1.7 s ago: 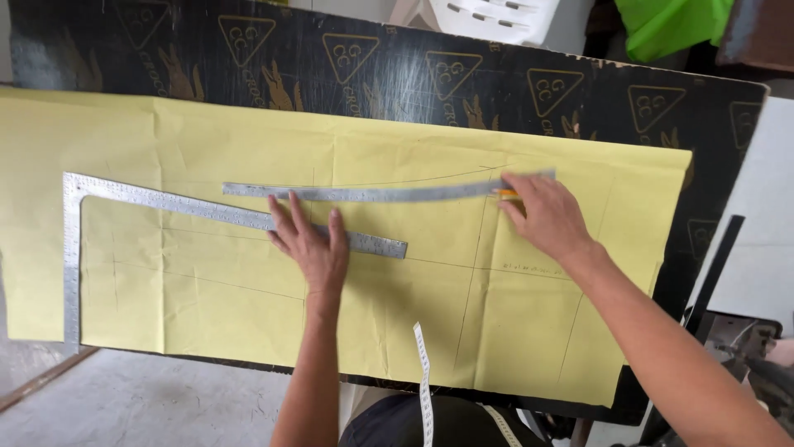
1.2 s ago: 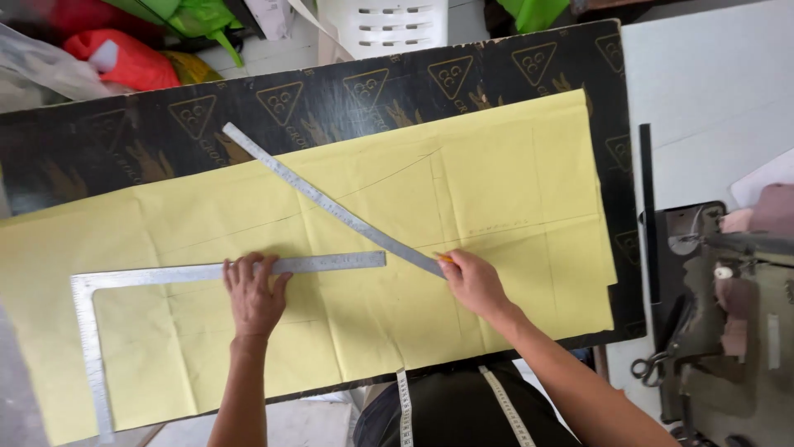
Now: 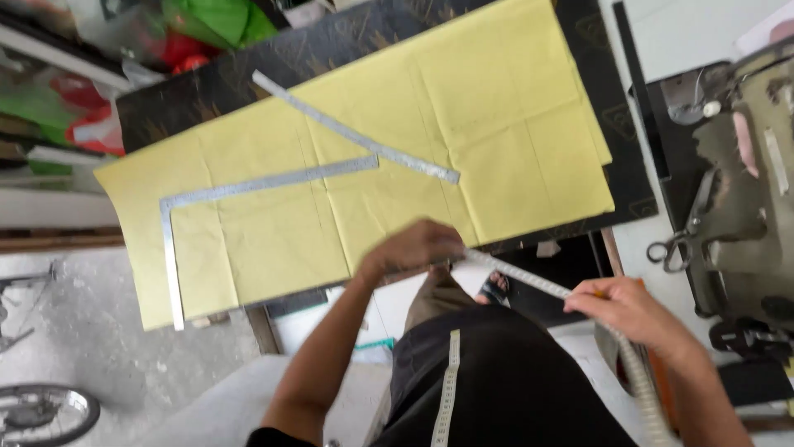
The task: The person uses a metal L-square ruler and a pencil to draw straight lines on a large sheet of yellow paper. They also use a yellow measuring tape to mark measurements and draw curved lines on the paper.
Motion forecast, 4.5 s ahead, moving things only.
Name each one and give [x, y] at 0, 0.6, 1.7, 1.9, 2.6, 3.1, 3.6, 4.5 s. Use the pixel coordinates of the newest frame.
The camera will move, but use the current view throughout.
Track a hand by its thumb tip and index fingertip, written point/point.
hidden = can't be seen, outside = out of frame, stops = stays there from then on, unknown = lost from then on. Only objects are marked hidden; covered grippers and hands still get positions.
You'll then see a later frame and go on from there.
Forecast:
yellow pencil: [598, 294] [533, 276] [444, 145] [447, 150] [444, 153] [450, 170] [452, 177] [573, 109]
yellow and white measuring tape: [527, 278] [473, 239] [428, 122] [428, 129] [425, 127] [429, 139] [431, 146] [526, 116]
left hand: [461, 248]/[464, 251] [419, 196]/[415, 199] [422, 106]/[417, 86] [423, 113]/[418, 93] [422, 114]/[416, 91] [423, 122]/[417, 93] [431, 141]/[419, 94] [524, 117]/[512, 68]
right hand: [568, 303]/[561, 316] [517, 282]/[529, 280] [430, 146]/[438, 150] [433, 151]/[438, 164] [432, 153]/[434, 165] [439, 168]/[443, 182] [442, 176]/[447, 188] [572, 118]/[570, 106]

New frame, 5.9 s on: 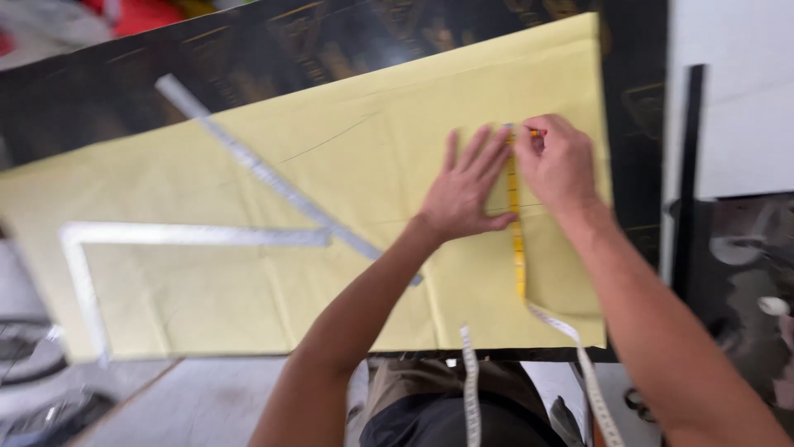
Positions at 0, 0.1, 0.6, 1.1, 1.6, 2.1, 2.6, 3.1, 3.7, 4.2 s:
metal L-square ruler: [159, 233] [159, 233] [159, 233] [136, 245] [263, 141] [417, 160] [432, 170] [436, 172] [433, 177] [440, 170]
yellow pencil: [533, 133] hidden hidden hidden hidden hidden hidden hidden [343, 149] [536, 155]
yellow and white measuring tape: [516, 236] [521, 241] [544, 358] stops
left hand: [513, 216]/[512, 147] [518, 221]/[513, 151] [389, 376]/[396, 367] [287, 349]/[278, 338] [329, 249]/[303, 223] [387, 251]/[379, 241] [395, 169]/[340, 170] stops
right hand: [523, 126]/[526, 127] [518, 136]/[520, 146] [331, 268]/[328, 260] [287, 270]/[292, 251] [546, 206]/[571, 197] [665, 188]/[701, 182] [668, 176]/[682, 148] [631, 98]/[616, 113] [341, 150]/[335, 148] [538, 136]/[534, 149]

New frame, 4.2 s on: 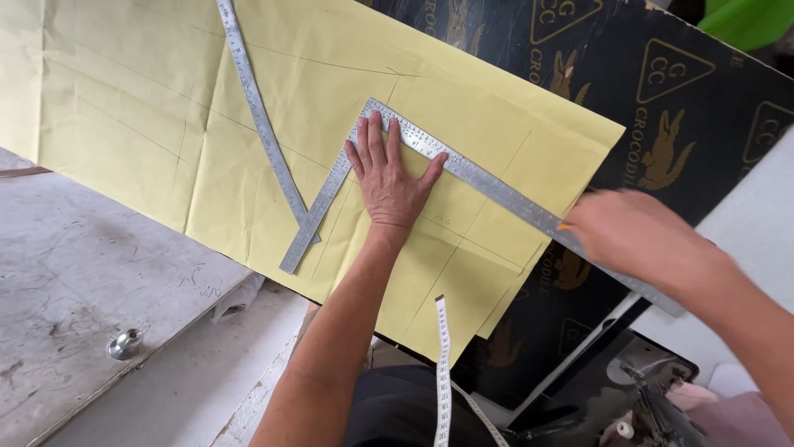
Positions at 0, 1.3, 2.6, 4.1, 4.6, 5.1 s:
metal L-square ruler: [471, 174] [430, 202] [443, 194] [397, 202] [355, 199] [310, 138]
yellow pencil: [567, 227] [587, 292] [437, 148] [542, 302] [526, 281] [320, 276]
left hand: [444, 152]/[394, 117] [429, 181]/[386, 142] [439, 182]/[389, 137] [341, 154]/[324, 132] [308, 137]/[310, 116] [346, 31]/[353, 21]
right hand: [582, 215]/[568, 220] [566, 304]/[584, 293] [433, 154]/[429, 144] [524, 301]/[553, 292] [495, 291]/[529, 276] [311, 269]/[327, 267]

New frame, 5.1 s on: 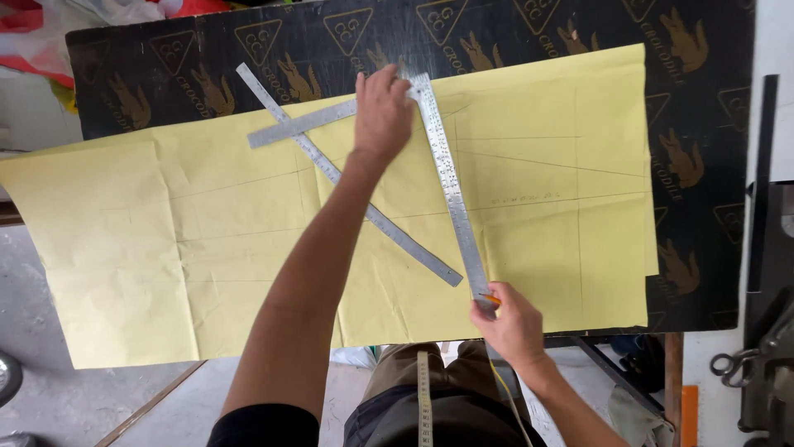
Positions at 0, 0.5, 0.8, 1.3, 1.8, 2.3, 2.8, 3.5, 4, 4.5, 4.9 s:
metal L-square ruler: [447, 174] [448, 171] [449, 158] [448, 153] [446, 152] [412, 120] stops
yellow pencil: [490, 299] [501, 240] [499, 138] [468, 105] [466, 155] [482, 95] [468, 93] [472, 121] [481, 79] [471, 88] [472, 94]
left hand: [410, 102]/[411, 92] [456, 172]/[443, 121] [460, 170]/[446, 116] [459, 169]/[446, 114] [459, 169]/[446, 114] [425, 130]/[405, 86] stops
right hand: [478, 299]/[490, 288] [503, 247]/[502, 235] [493, 143]/[491, 136] [464, 107]/[460, 101] [469, 138]/[464, 147] [476, 99]/[468, 101] [460, 94]/[453, 99] [464, 126]/[465, 132] [473, 86]/[466, 90] [464, 89]/[458, 97] [463, 96]/[459, 105]

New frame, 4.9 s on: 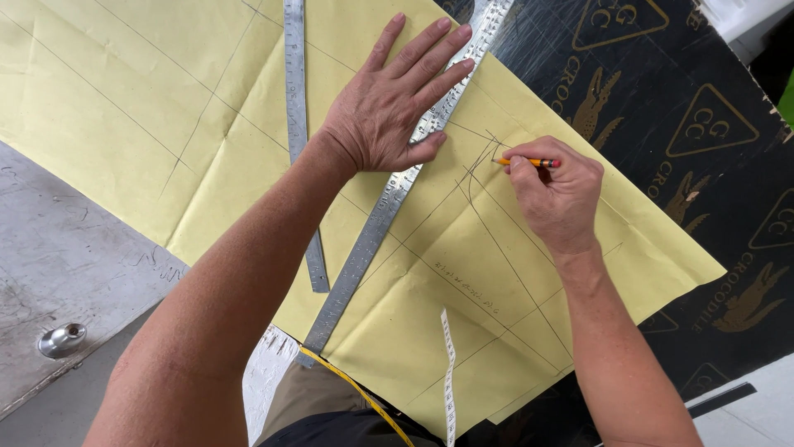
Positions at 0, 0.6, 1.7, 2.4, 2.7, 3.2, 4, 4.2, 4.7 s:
metal L-square ruler: [437, 115] [432, 117] [315, 108] [331, 80] stops
yellow pencil: [527, 161] [521, 183] outside hidden hidden hidden hidden hidden hidden
yellow and white measuring tape: [362, 391] [362, 391] [362, 391] outside outside outside outside outside outside
left hand: [442, 142]/[476, 62] [443, 139]/[475, 60] [324, 111]/[359, 39] [228, 378]/[187, 374] [263, 441]/[252, 399] [286, 383]/[283, 366] outside outside [444, 398]/[454, 400]
right hand: [518, 153]/[502, 156] [512, 185]/[504, 195] [483, 446]/[470, 438] outside outside outside outside outside outside

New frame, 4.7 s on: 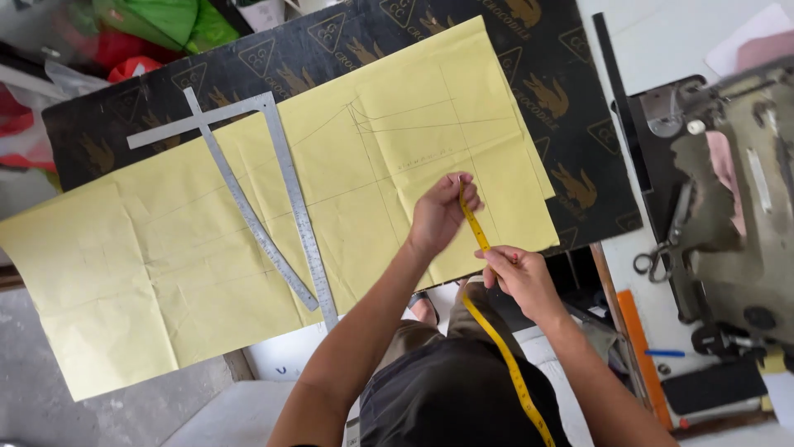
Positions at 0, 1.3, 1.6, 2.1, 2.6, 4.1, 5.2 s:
yellow pencil: hidden hidden hidden [566, 227] [522, 191] [508, 197] hidden
yellow and white measuring tape: [479, 238] [480, 197] [490, 222] [492, 223] [490, 213] [495, 223] [495, 225]
left hand: [456, 178]/[467, 177] [470, 145]/[459, 117] [479, 168]/[458, 115] [481, 169]/[458, 113] [480, 169]/[458, 115] [485, 178]/[459, 113] [484, 177]/[459, 113]
right hand: [487, 246]/[481, 268] [473, 172]/[468, 189] [503, 267]/[497, 285] [542, 217]/[536, 226] [512, 188]/[511, 182] [500, 196]/[497, 197] [502, 195]/[499, 195]

